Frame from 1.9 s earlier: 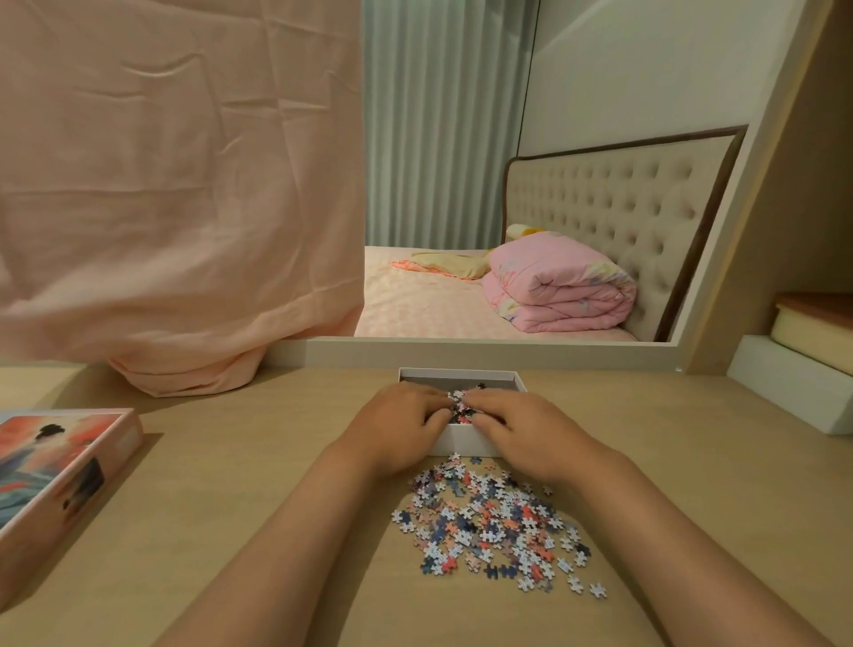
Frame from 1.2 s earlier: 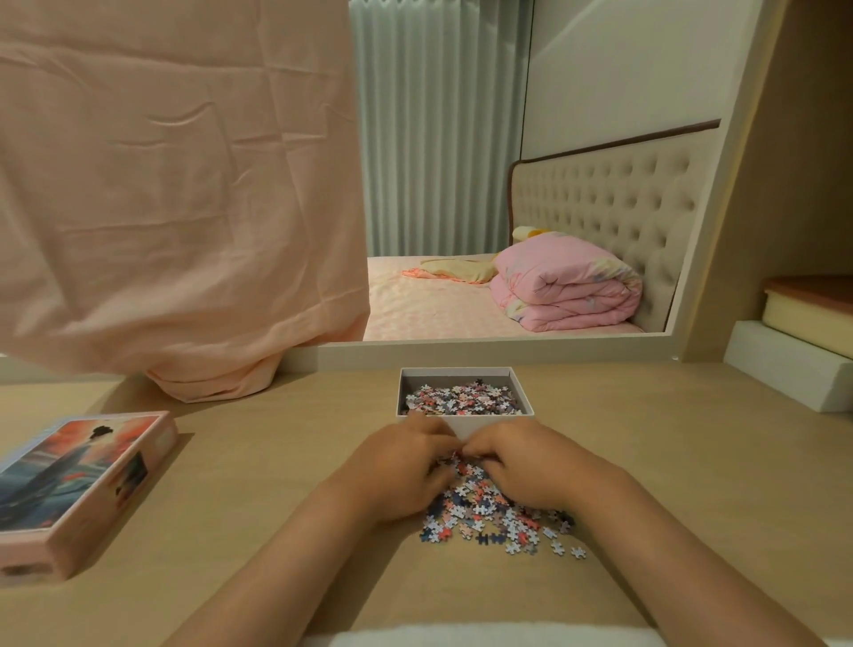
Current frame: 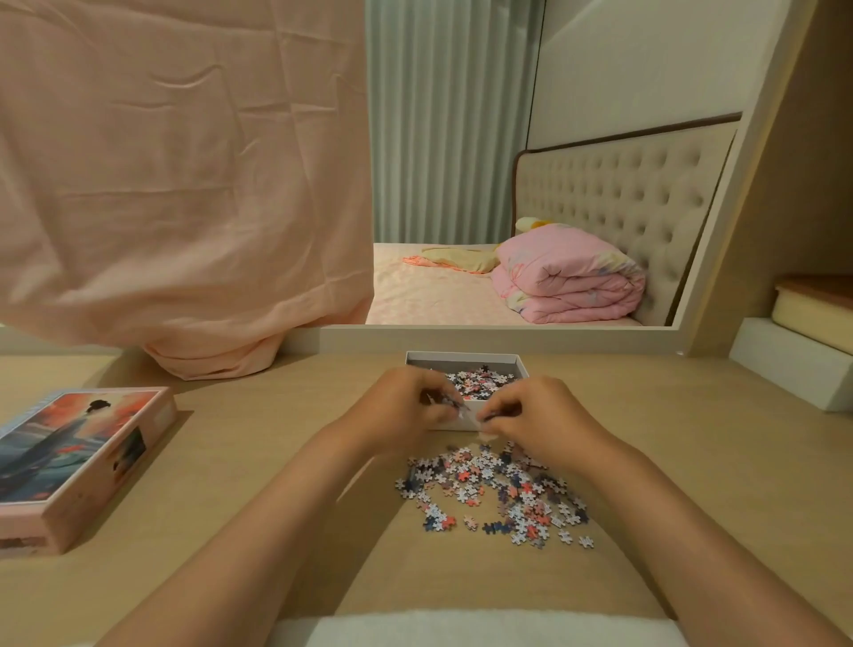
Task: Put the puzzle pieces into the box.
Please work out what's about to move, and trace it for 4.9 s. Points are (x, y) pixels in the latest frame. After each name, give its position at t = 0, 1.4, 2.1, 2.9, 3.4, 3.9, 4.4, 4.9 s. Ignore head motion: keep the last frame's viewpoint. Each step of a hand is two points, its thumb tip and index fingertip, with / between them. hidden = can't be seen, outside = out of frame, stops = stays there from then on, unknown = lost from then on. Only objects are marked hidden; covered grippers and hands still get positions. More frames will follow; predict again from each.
pile of jigsaw puzzle pieces: (469, 411) (486, 482) (462, 464) (464, 366) (487, 490) (487, 490) (487, 490) (487, 480)
left hand: (456, 409)/(463, 407) (464, 486)/(464, 435) (454, 472)/(456, 444) (461, 383)/(456, 370) (432, 383)/(456, 387) (425, 384)/(447, 386) (423, 381)/(440, 383) (461, 470)/(467, 435)
right hand: (482, 424)/(476, 421) (509, 506)/(503, 438) (459, 472)/(461, 439) (468, 372)/(461, 360) (468, 373)/(449, 374) (453, 381)/(457, 401) (480, 377)/(460, 380) (510, 447)/(458, 453)

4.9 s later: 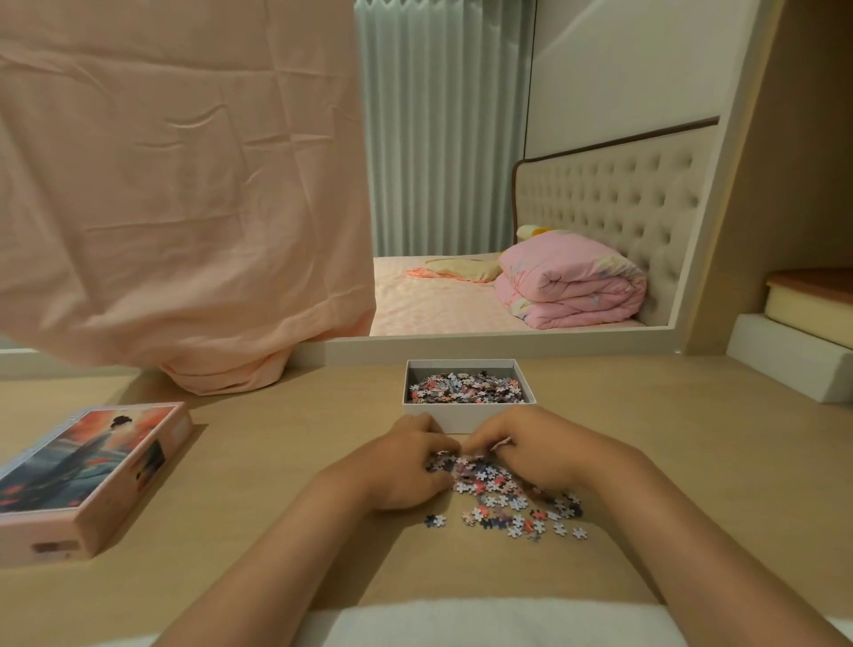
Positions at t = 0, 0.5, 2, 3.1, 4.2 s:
pile of jigsaw puzzle pieces: (485, 480) (482, 479) (467, 442) (489, 492) (493, 486)
left hand: (460, 471)/(465, 438) (462, 470)/(472, 450) (460, 438)/(457, 437) (442, 401)/(456, 399) (521, 510)/(512, 456)
right hand: (506, 447)/(456, 454) (496, 489)/(487, 445) (471, 445)/(464, 434) (492, 382)/(477, 386) (540, 484)/(518, 455)

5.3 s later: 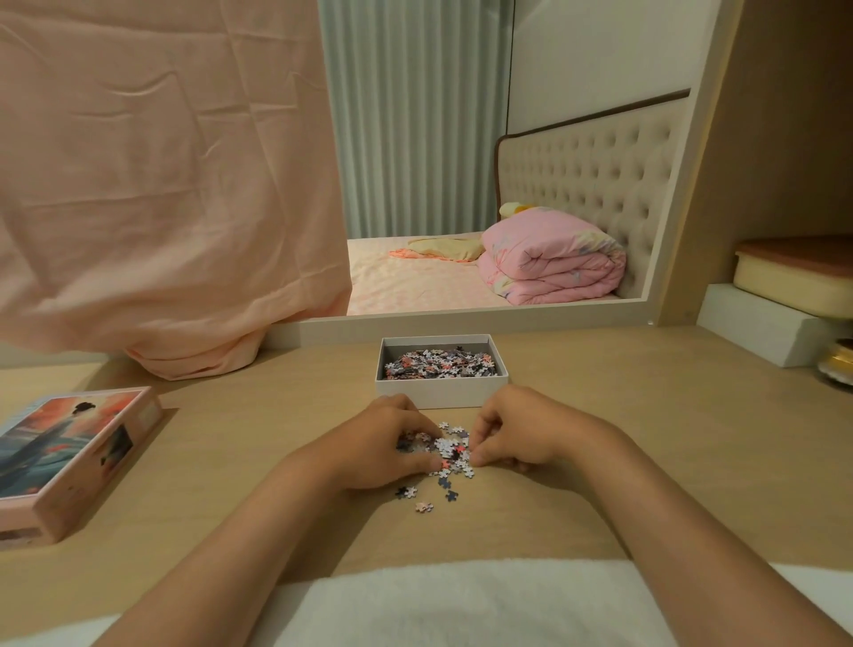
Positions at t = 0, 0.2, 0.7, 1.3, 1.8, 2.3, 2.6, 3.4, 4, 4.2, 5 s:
pile of jigsaw puzzle pieces: (449, 454) (439, 453) (436, 453) (434, 438) (435, 324) (431, 456) (431, 456) (444, 454) (454, 452) (457, 451) (446, 455)
left hand: (445, 461)/(446, 431) (429, 492)/(427, 412) (425, 482)/(411, 426) (432, 442)/(427, 429) (441, 332)/(431, 327) (416, 354)/(425, 348) (408, 432)/(415, 427) (411, 458)/(413, 433) (456, 498)/(444, 415) (457, 468)/(451, 421) (440, 472)/(436, 434)
right hand: (473, 462)/(477, 455) (474, 447)/(472, 427) (442, 494)/(464, 452) (432, 443)/(426, 425) (437, 334)/(435, 328) (458, 333)/(441, 331) (449, 405)/(429, 408) (464, 424)/(439, 423) (485, 432)/(458, 428) (482, 426)/(442, 431) (444, 464)/(447, 435)

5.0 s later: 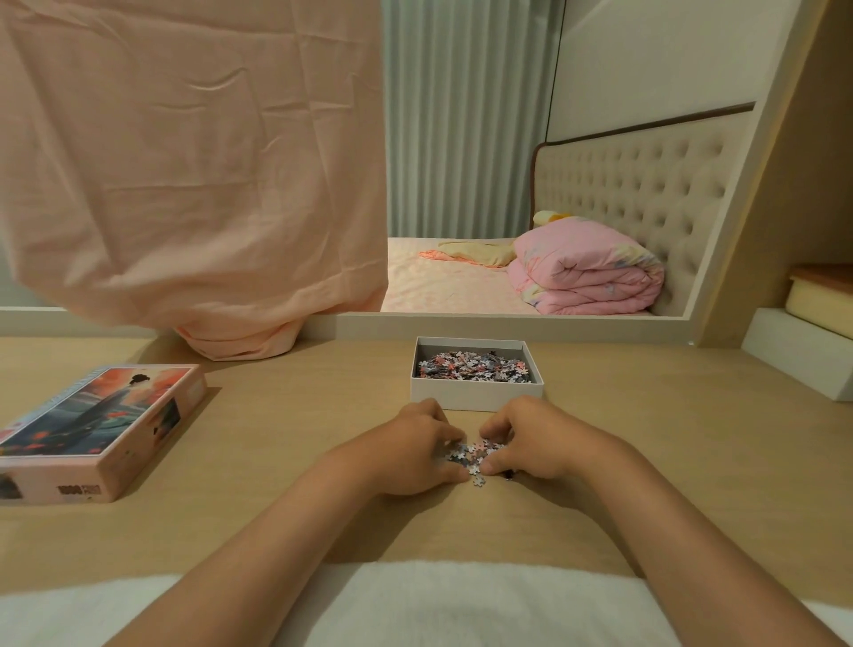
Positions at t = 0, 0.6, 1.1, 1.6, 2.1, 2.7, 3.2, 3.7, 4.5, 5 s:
pile of jigsaw puzzle pieces: (476, 458) (473, 443) (475, 336) (481, 463) (483, 457) (482, 462) (474, 464) (475, 441) (477, 456) (481, 452)
left hand: (472, 474)/(468, 436) (472, 461)/(468, 437) (477, 348)/(471, 334) (465, 350)/(472, 347) (475, 457)/(481, 441) (483, 473)/(481, 447) (474, 469)/(470, 454) (469, 442)/(475, 435) (467, 396)/(479, 396) (475, 452)/(472, 444)
right hand: (475, 466)/(478, 438) (476, 460)/(470, 441) (478, 352)/(479, 336) (484, 343)/(480, 346) (476, 427)/(479, 442) (484, 475)/(477, 456) (479, 467)/(476, 457) (479, 450)/(477, 450) (487, 400)/(478, 399) (487, 456)/(489, 450)

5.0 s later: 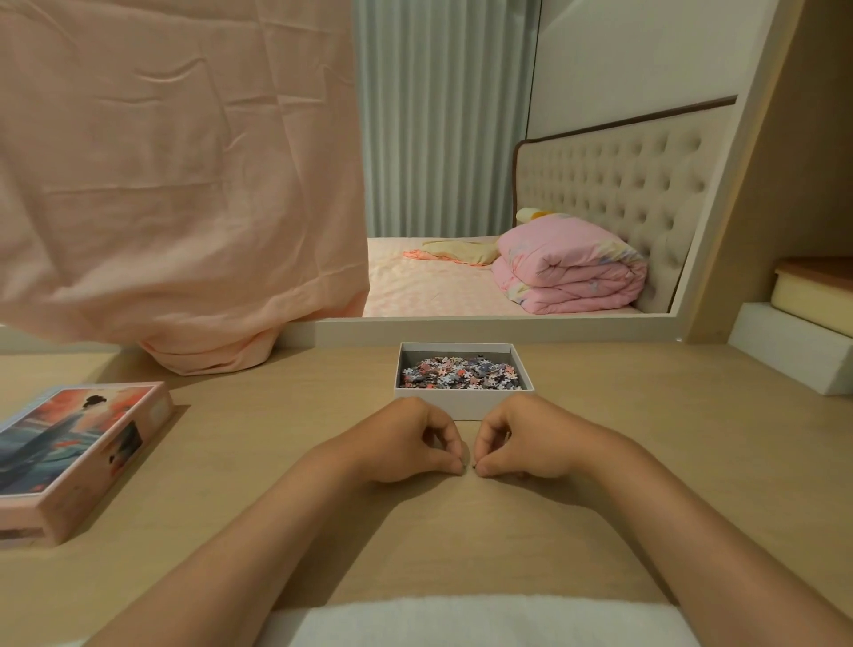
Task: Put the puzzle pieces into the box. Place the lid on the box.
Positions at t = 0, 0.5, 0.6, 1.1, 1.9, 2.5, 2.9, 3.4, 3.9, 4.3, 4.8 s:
pile of jigsaw puzzle pieces: (471, 466) (445, 385) (445, 385) (445, 385) (445, 385) (445, 385) (445, 385) hidden hidden hidden hidden
white puzzle box base: (464, 380) (464, 380) (464, 380) (439, 397) (429, 415) (429, 415) (429, 415) (429, 415) (429, 415) (429, 415) hidden
pink illustrated puzzle box lid: (69, 451) (69, 451) (69, 451) (69, 451) (73, 439) (222, 397) (377, 332) (436, 365) (437, 374) (442, 380) (442, 390)
left hand: (464, 468)/(461, 459) (435, 364)/(442, 362) (429, 362)/(433, 352) (413, 387)/(389, 349) (204, 423)/(194, 391) (238, 440)/(201, 365) (383, 375)/(350, 311) (431, 394)/(405, 341) (428, 316)/(421, 302) (441, 359)/(438, 340) (438, 370)/(438, 347)
right hand: (477, 471)/(479, 465) (482, 375)/(472, 371) (490, 372)/(481, 363) (465, 391)/(475, 364) (246, 431)/(262, 383) (265, 418)/(285, 349) (415, 356)/(423, 300) (475, 389)/(472, 346) (464, 331)/(468, 307) (445, 357)/(455, 340) (446, 372)/(455, 346)

